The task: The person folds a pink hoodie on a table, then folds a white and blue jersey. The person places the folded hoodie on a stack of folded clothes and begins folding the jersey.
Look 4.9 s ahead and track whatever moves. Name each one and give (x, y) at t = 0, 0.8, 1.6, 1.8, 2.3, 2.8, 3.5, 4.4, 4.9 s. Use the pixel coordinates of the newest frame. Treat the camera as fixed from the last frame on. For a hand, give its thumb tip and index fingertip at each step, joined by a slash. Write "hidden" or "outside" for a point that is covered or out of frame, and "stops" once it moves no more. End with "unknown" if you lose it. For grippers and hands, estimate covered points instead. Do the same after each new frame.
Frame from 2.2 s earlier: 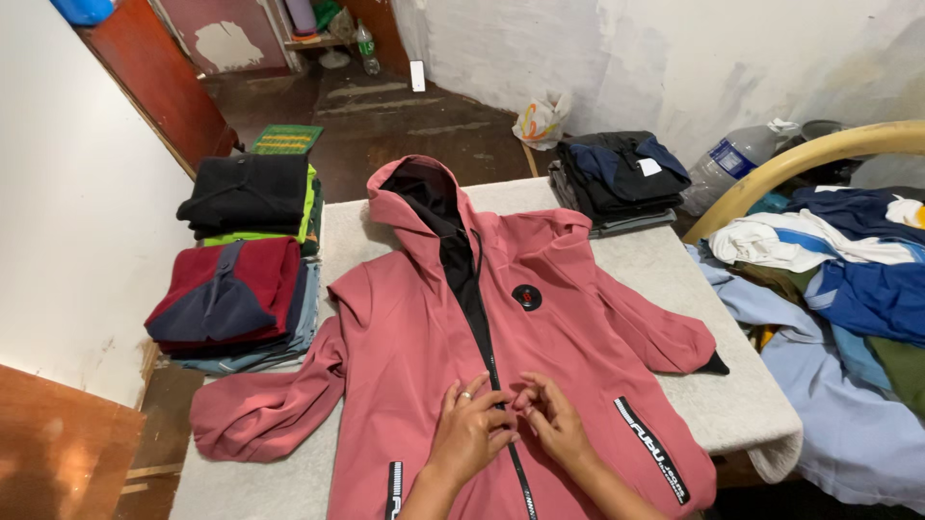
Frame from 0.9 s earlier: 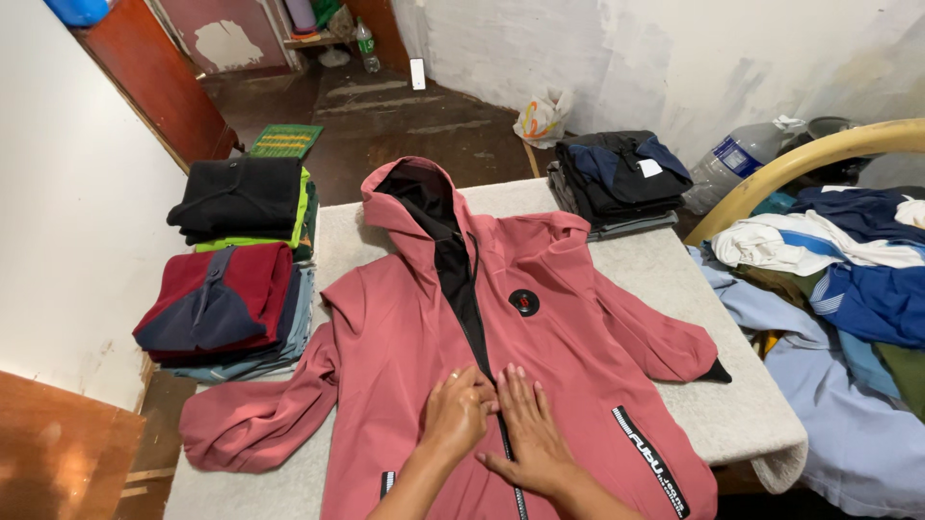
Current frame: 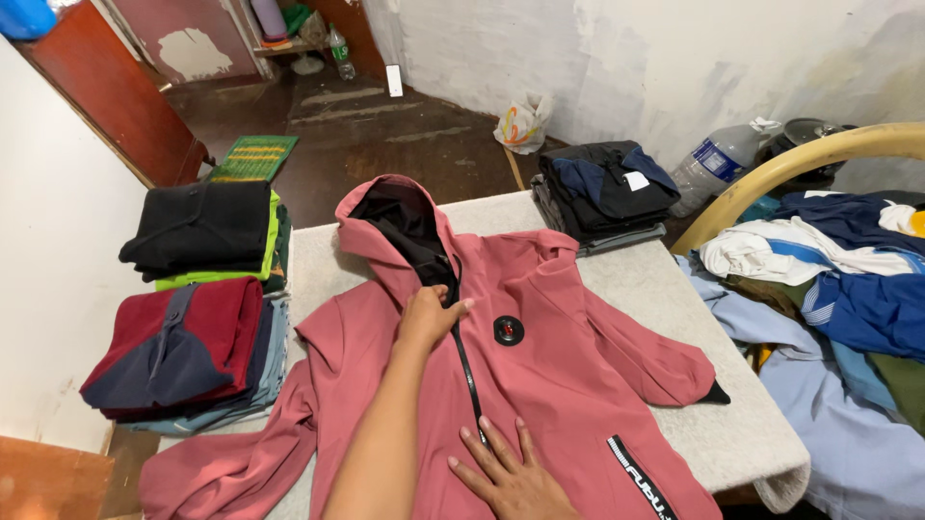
pink zip-up hoodie: (473, 397) (473, 387) (473, 380) (472, 376) (471, 406) (476, 435) (455, 459) (519, 475) (491, 479)
left hand: (469, 303)/(443, 286) (461, 331)/(455, 320) (430, 277)/(430, 279) (440, 276)/(443, 274) (344, 473)/(339, 464) (334, 436)/(357, 434) (263, 460)/(287, 433) (280, 434)/(301, 446) (228, 490)/(264, 478)
right hand: (487, 496)/(454, 456) (476, 463)/(461, 421) (442, 416)/(450, 354) (443, 414)/(450, 352) (490, 389)/(483, 388) (596, 384)/(574, 396) (595, 362)/(560, 359) (702, 378)/(648, 380) (754, 370)/(721, 363)

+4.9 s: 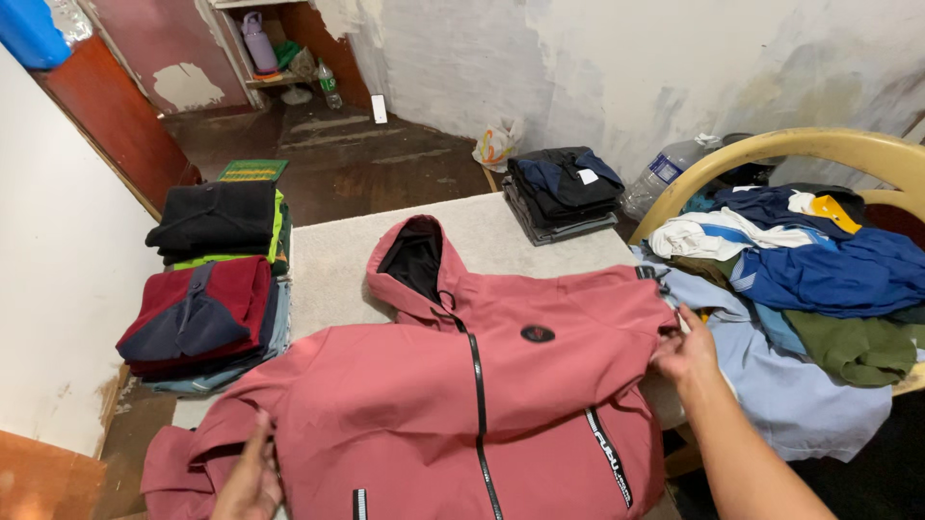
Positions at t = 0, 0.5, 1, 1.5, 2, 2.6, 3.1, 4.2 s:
pink zip-up hoodie: (474, 397) (476, 385) (474, 410) (468, 321) (463, 344) (461, 389) (461, 389) (439, 364)
left hand: (260, 413)/(286, 413) (262, 379)/(271, 373) (294, 419)/(317, 419) (197, 219)/(228, 220) (241, 405)/(251, 379) (321, 400)/(308, 374) (374, 391)/(332, 368) (325, 375)/(306, 352)
right hand: (676, 302)/(655, 304) (702, 264)/(695, 257) (652, 333)/(635, 331) (676, 168)/(660, 172) (702, 284)/(674, 264) (607, 312)/(601, 300) (547, 364)/(558, 324) (409, 313)/(406, 318)

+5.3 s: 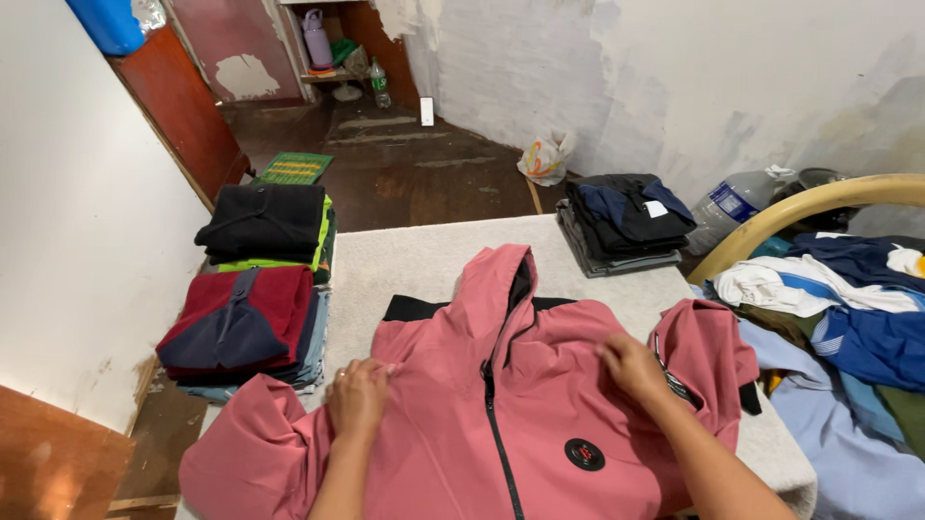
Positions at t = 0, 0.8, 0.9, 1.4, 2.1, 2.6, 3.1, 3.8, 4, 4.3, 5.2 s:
pink zip-up hoodie: (491, 419) (493, 410) (493, 410) (493, 410) (509, 458) (557, 391) (638, 394) (596, 378) (599, 377) (597, 379) (579, 412)
left hand: (392, 366)/(380, 370) (559, 396)/(557, 342) (545, 399)/(542, 345) (380, 404)/(353, 373) (409, 450)/(405, 429) (285, 392)/(271, 375) (438, 332)/(422, 316) (472, 306)/(456, 302) (473, 301)/(462, 293) (458, 314)/(446, 320) (449, 350)/(451, 311)
right hand: (602, 344)/(606, 341) (569, 402)/(573, 363) (567, 399)/(572, 359) (598, 395)/(612, 355) (454, 427)/(444, 355) (660, 248)/(656, 238) (850, 342)/(844, 333) (696, 355)/(696, 363) (700, 361)/(699, 368) (698, 359)/(696, 366) (685, 370)/(679, 374)

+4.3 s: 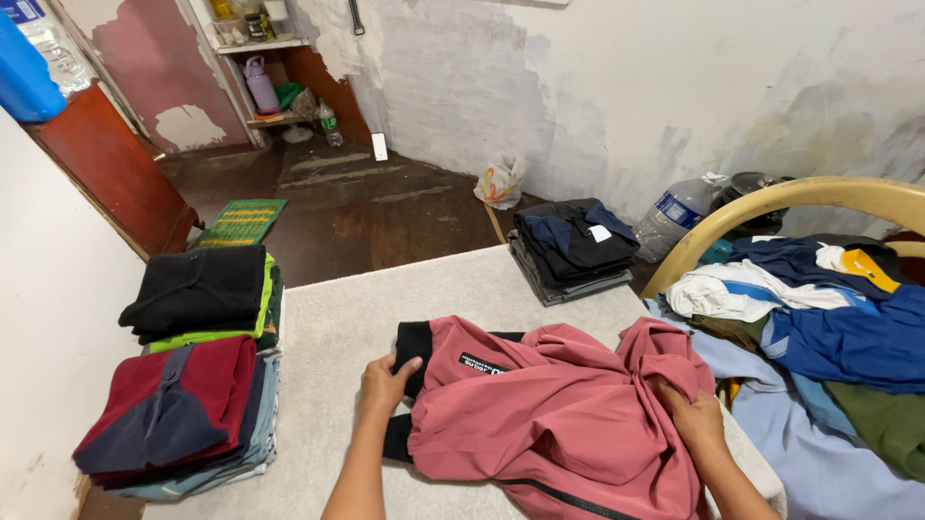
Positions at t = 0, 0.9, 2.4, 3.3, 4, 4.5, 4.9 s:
pink zip-up hoodie: (564, 419) (548, 459) (504, 488) (517, 461) (438, 440) (481, 463) (447, 447)
left hand: (415, 367)/(404, 374) (408, 410)/(407, 367) outside/(278, 515) outside (115, 511)/outside outside (77, 501)/(101, 496)
right hand: (661, 384)/(662, 391) (649, 400)/(644, 402) outside (631, 327)/(624, 325) (641, 303)/(664, 322) (643, 395)/(643, 412) (725, 274)/(709, 282)

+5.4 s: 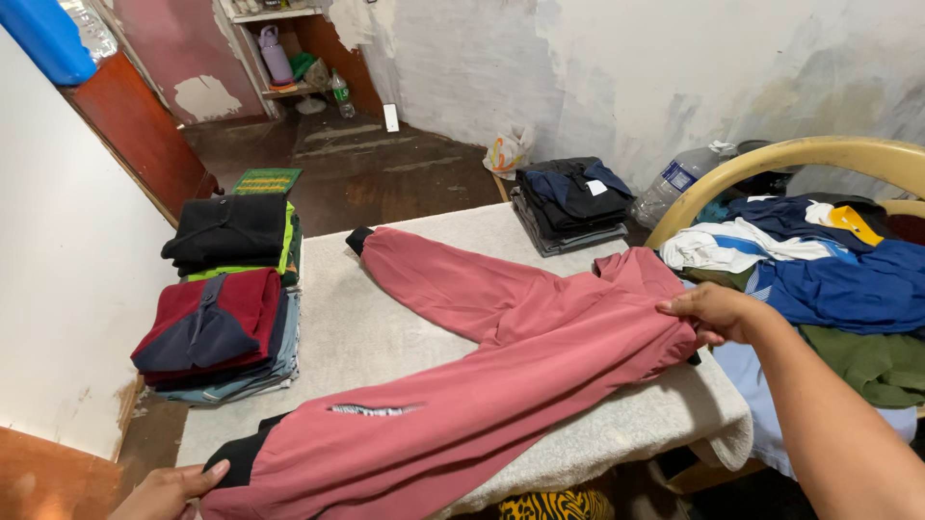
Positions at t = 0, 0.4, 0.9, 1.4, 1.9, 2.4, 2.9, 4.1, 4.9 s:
pink zip-up hoodie: (470, 376) (448, 283) (489, 327) (505, 356) (506, 361) (506, 357) (510, 357) (507, 362) (502, 365)
left hand: (223, 459)/(217, 479) (106, 263)/(143, 257) (253, 449)/(271, 447) (310, 457)/(289, 476) (290, 473)/(275, 473) (283, 454)/(258, 461) (296, 394)/(274, 392) (382, 436)/(353, 397) (288, 451)/(267, 464)
right hand: (661, 306)/(673, 322) (709, 142)/(693, 142) (685, 290)/(690, 295) (678, 360)/(683, 368) (656, 357)/(678, 363) (616, 352)/(624, 332) (522, 416)/(517, 371) (540, 390)/(540, 352) (648, 355)/(657, 353)

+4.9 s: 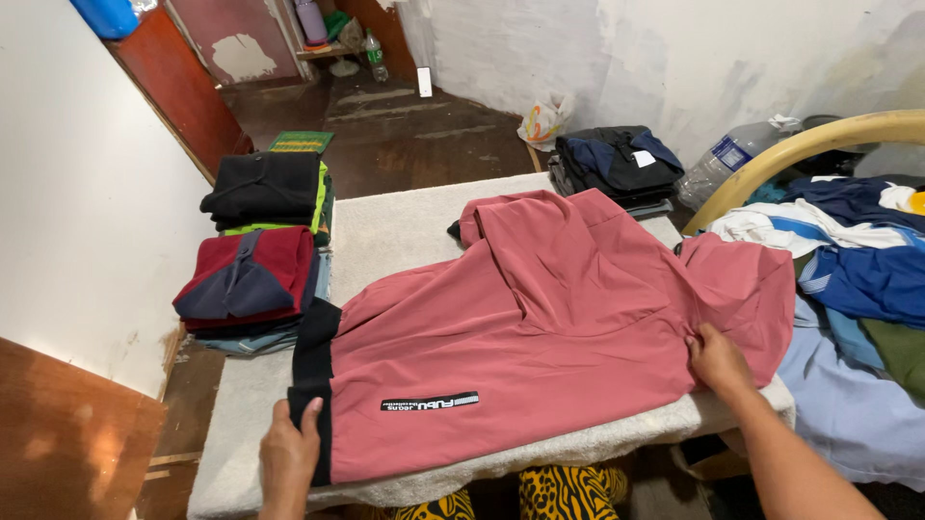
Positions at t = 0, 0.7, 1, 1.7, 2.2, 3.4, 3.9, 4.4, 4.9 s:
pink zip-up hoodie: (532, 335) (510, 336) (519, 331) (515, 327) (519, 316) (532, 332) (508, 344) stops
left hand: (315, 404)/(295, 415) (375, 379)/(362, 352) (430, 379)/(414, 344) (507, 280)/(508, 286) (528, 216)/(526, 218) (359, 298)/(385, 268) (319, 365)/(333, 321) (340, 432)/(347, 389) (305, 361)/(310, 337)
right hand: (686, 334)/(696, 333) (675, 342)/(688, 344) (654, 334)/(662, 331) (530, 386)/(516, 347) (529, 384)/(517, 344) (597, 325)/(630, 284) (636, 366)/(628, 354) (602, 411)/(583, 378) (591, 406)/(569, 381)

